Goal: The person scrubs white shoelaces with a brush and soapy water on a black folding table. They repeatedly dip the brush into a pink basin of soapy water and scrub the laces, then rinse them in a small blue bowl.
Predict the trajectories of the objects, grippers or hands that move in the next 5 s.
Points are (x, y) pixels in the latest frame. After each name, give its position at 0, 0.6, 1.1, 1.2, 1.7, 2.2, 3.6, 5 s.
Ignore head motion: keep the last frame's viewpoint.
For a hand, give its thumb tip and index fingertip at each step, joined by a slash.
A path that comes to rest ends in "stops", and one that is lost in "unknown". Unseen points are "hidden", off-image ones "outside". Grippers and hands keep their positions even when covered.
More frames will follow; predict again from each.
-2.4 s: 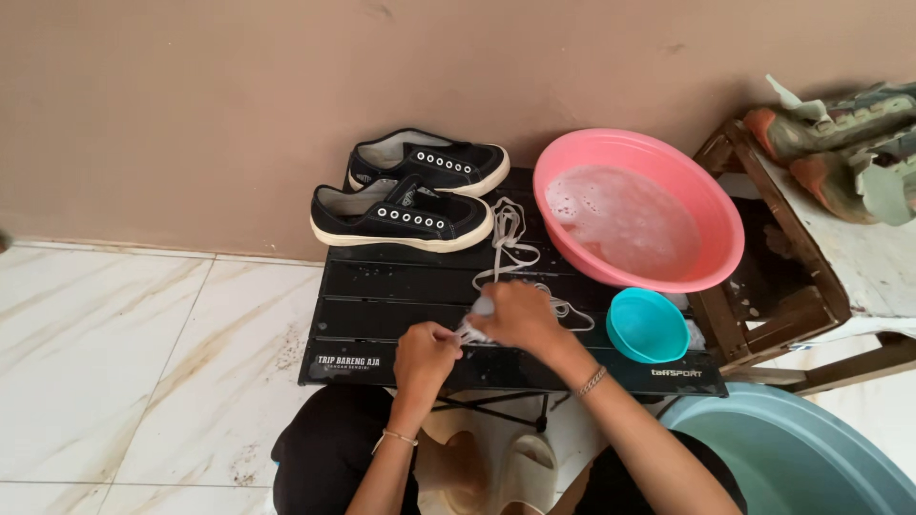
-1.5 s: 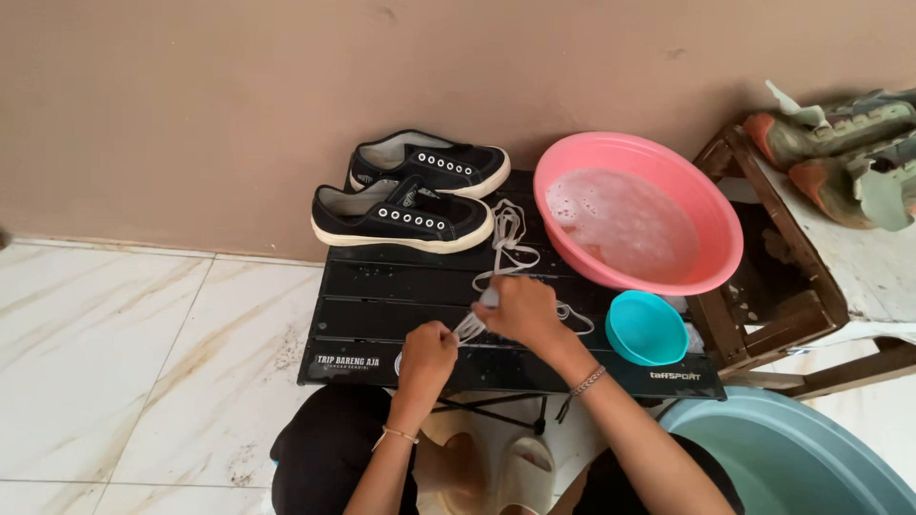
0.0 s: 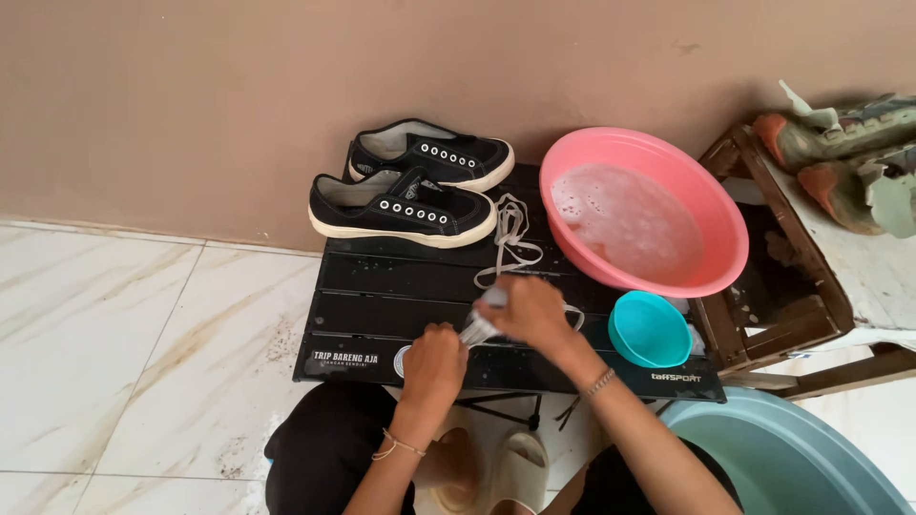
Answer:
white scrub brush: (492, 300) (494, 300) (479, 323) (492, 316) (628, 225) (489, 324) (508, 301) (533, 281)
white shoelace: (477, 332) (478, 333) (545, 303) (480, 338) (516, 306) (541, 298) (483, 334) (506, 321)
left hand: (463, 348)/(450, 344) (457, 349)/(449, 350) (462, 353)/(451, 351) (458, 356)/(449, 356) (472, 362)/(465, 352) (467, 332)/(460, 328) (456, 348)/(456, 347) (487, 341)/(480, 333)
right hand: (480, 309)/(497, 300) (483, 313)/(502, 298) (460, 333)/(477, 319) (477, 326)/(493, 316) (600, 226)/(632, 218) (467, 344)/(481, 322) (495, 312)/(514, 296) (521, 291)/(539, 274)

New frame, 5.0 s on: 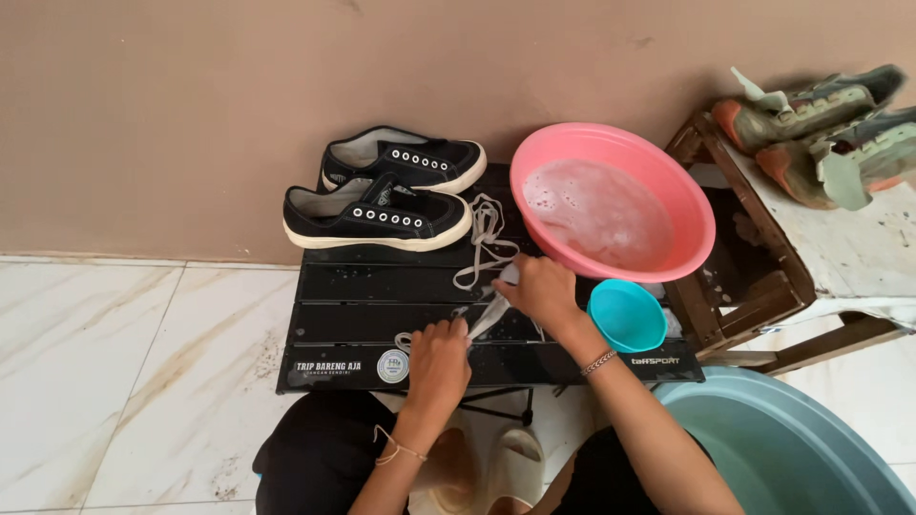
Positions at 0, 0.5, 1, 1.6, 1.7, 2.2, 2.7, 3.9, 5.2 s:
white scrub brush: (510, 276) (469, 320) (527, 273) (452, 325) (480, 297) (476, 290) (537, 243) (513, 280) (482, 306)
white shoelace: (487, 318) (514, 287) (477, 318) (506, 285) (462, 326) (463, 328) (478, 316) (481, 313) (467, 328)
left hand: (469, 339)/(461, 331) (445, 345)/(447, 347) (425, 346)/(429, 355) (431, 348)/(430, 348) (424, 349)/(426, 351) (432, 348)/(436, 349) (430, 355)/(440, 313) (458, 334)/(456, 326) (442, 334)/(439, 338)
right hand: (498, 287)/(516, 269) (454, 329)/(472, 321) (510, 278)/(539, 273) (437, 336)/(462, 328) (465, 303)/(496, 298) (460, 300)/(490, 289) (516, 242)/(537, 235) (503, 293)/(521, 276) (468, 316)/(488, 301)

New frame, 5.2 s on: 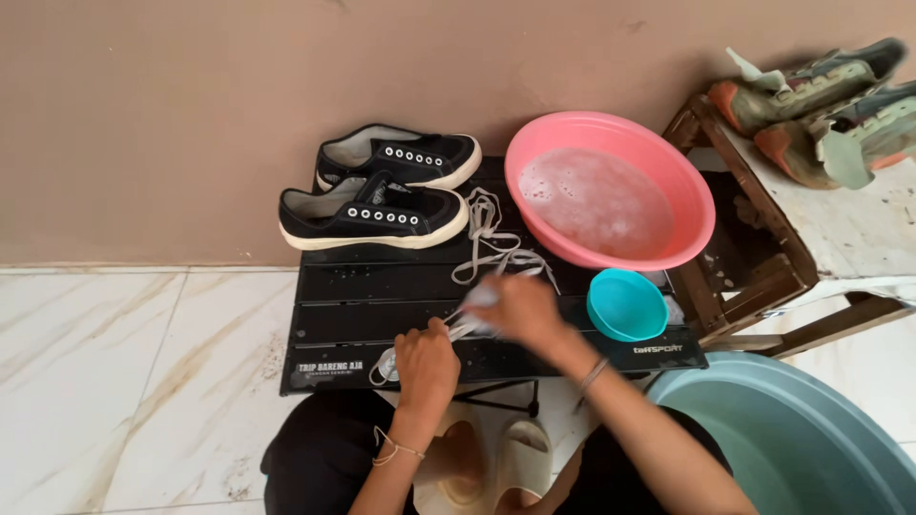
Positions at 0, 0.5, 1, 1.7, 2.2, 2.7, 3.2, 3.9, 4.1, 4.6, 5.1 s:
white scrub brush: (481, 302) (511, 257) (464, 295) (499, 267) (513, 262) (590, 221) (487, 287) (465, 306) (511, 265) (492, 277) (487, 271)
white shoelace: (467, 325) (476, 305) (463, 322) (475, 316) (464, 317) (494, 300) (478, 318) (455, 333) (455, 298) stops
left hand: (442, 331)/(439, 335) (442, 331)/(437, 335) (446, 330)/(422, 311) (445, 349)/(432, 348) (419, 329)/(411, 336) (473, 327)/(462, 318) (472, 324)/(465, 321) (434, 309)/(440, 312) (409, 307)/(415, 304) (426, 307)/(429, 304) (431, 316)/(435, 306)
right hand: (466, 312)/(486, 297) (496, 269)/(518, 253) (444, 307)/(474, 292) (485, 274)/(505, 257) (499, 273)/(519, 259) (571, 230)/(591, 217) (476, 295)/(494, 275) (448, 320)/(466, 301) (497, 267)/(518, 254) (475, 283)/(501, 276) (476, 283)/(498, 266)

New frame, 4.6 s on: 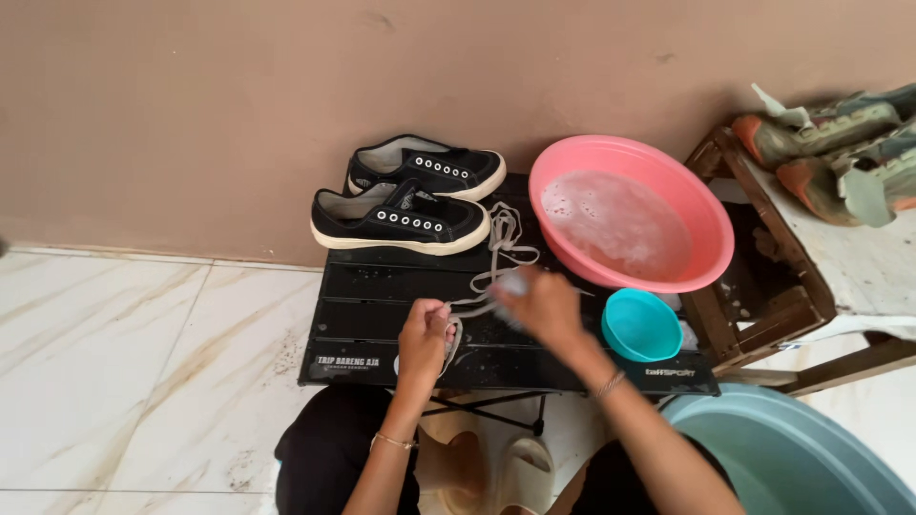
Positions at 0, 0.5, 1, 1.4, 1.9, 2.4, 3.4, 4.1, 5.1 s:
white scrub brush: (510, 288) (505, 281) (494, 283) (483, 285) (548, 263) (616, 242) (514, 288) (522, 282) (505, 300)
white shoelace: (467, 310) (471, 307) (467, 317) (463, 321) (505, 301) (528, 332) (490, 325) (490, 315) (480, 323)
left hand: (443, 311)/(446, 309) (446, 321)/(450, 312) (435, 336)/(434, 323) (439, 337)/(433, 323) (474, 312)/(481, 287) (462, 343)/(493, 324) (452, 354)/(455, 313) (438, 354)/(458, 330) (447, 349)/(452, 338)
right hand: (493, 292)/(519, 287) (494, 292)/(516, 277) (481, 295)/(504, 283) (467, 300)/(489, 283) (526, 257)/(553, 250) (590, 251)/(614, 234) (507, 304)/(527, 287) (508, 291)/(532, 277) (492, 311)/(509, 295)

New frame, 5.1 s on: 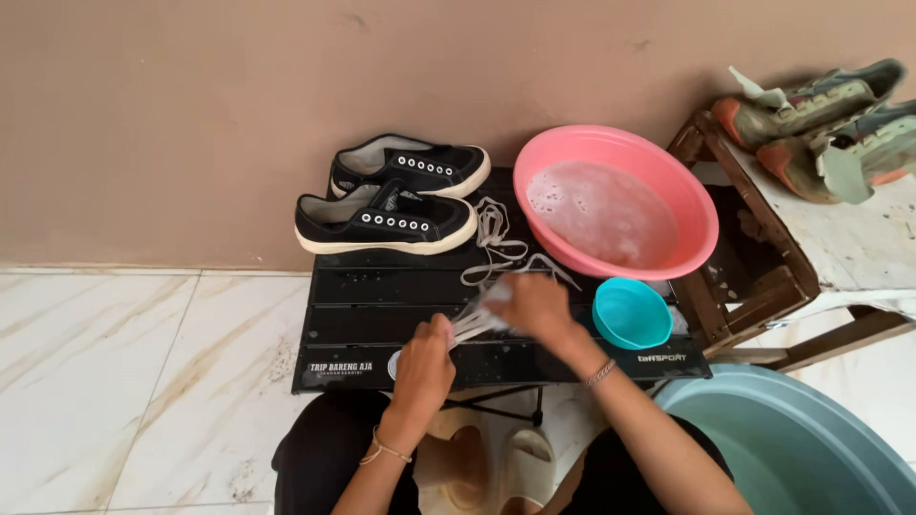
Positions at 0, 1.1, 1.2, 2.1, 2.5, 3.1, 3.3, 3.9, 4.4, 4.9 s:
white scrub brush: (497, 298) (505, 285) (480, 298) (547, 279) (563, 293) (536, 285) (540, 281) (509, 286) (472, 319) (493, 290)
white shoelace: (474, 322) (480, 321) (467, 326) (484, 306) (467, 312) (481, 309) (482, 309) (478, 319) (516, 281) (472, 327)
left hand: (442, 350)/(446, 339) (453, 346)/(434, 318) (454, 343)/(436, 314) (435, 336)/(437, 321) (432, 330)/(433, 333) (451, 358)/(442, 356) (450, 355)/(443, 351) (451, 364)/(451, 359) (453, 361)/(453, 354) (451, 356)/(436, 337)
right hand: (485, 309)/(501, 293) (493, 295)/(512, 279) (474, 317)/(492, 294) (536, 286)/(565, 265) (508, 309)/(498, 297) (526, 291)/(534, 274) (540, 294)/(557, 276) (494, 298)/(515, 278) (459, 334)/(475, 311) (479, 303)/(497, 284)

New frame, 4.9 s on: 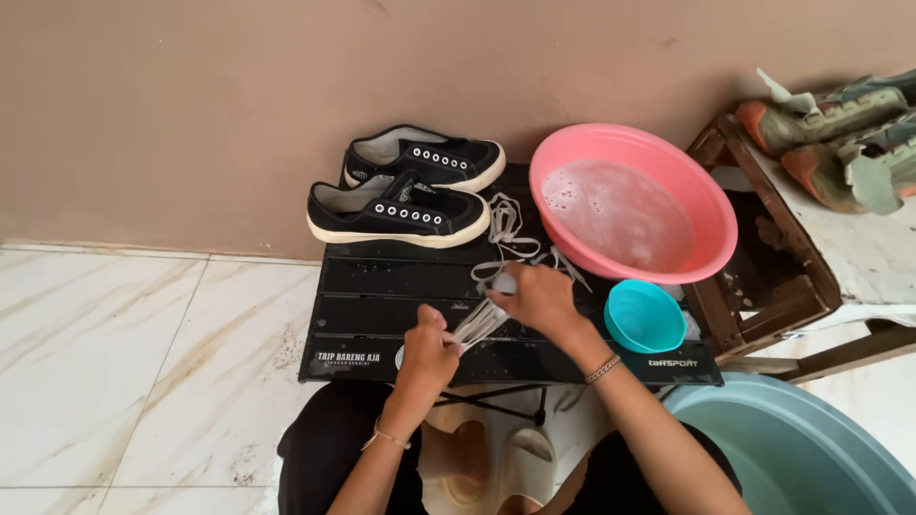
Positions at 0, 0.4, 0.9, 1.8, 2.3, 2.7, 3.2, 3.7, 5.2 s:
white scrub brush: (504, 285) (480, 289) (471, 316) (609, 212) (503, 280) (480, 305) (522, 276) (475, 300) (526, 273)
white shoelace: (481, 322) (471, 325) (527, 280) (522, 291) (489, 314) (480, 334) (488, 317) (474, 332) (504, 316)
left hand: (458, 350)/(444, 330) (452, 344)/(439, 327) (443, 342)/(436, 327) (475, 328)/(490, 318) (466, 315)/(466, 321) (463, 318)/(467, 328) (441, 323)/(446, 335) (448, 329)/(451, 332) (483, 331)/(474, 333)
right hand: (489, 297)/(508, 279) (471, 303)/(492, 289) (453, 326)/(471, 315) (589, 216)/(616, 203) (488, 288)/(514, 275) (465, 310)/(484, 301) (506, 276)/(536, 275) (461, 312)/(485, 299) (515, 283)/(534, 271)

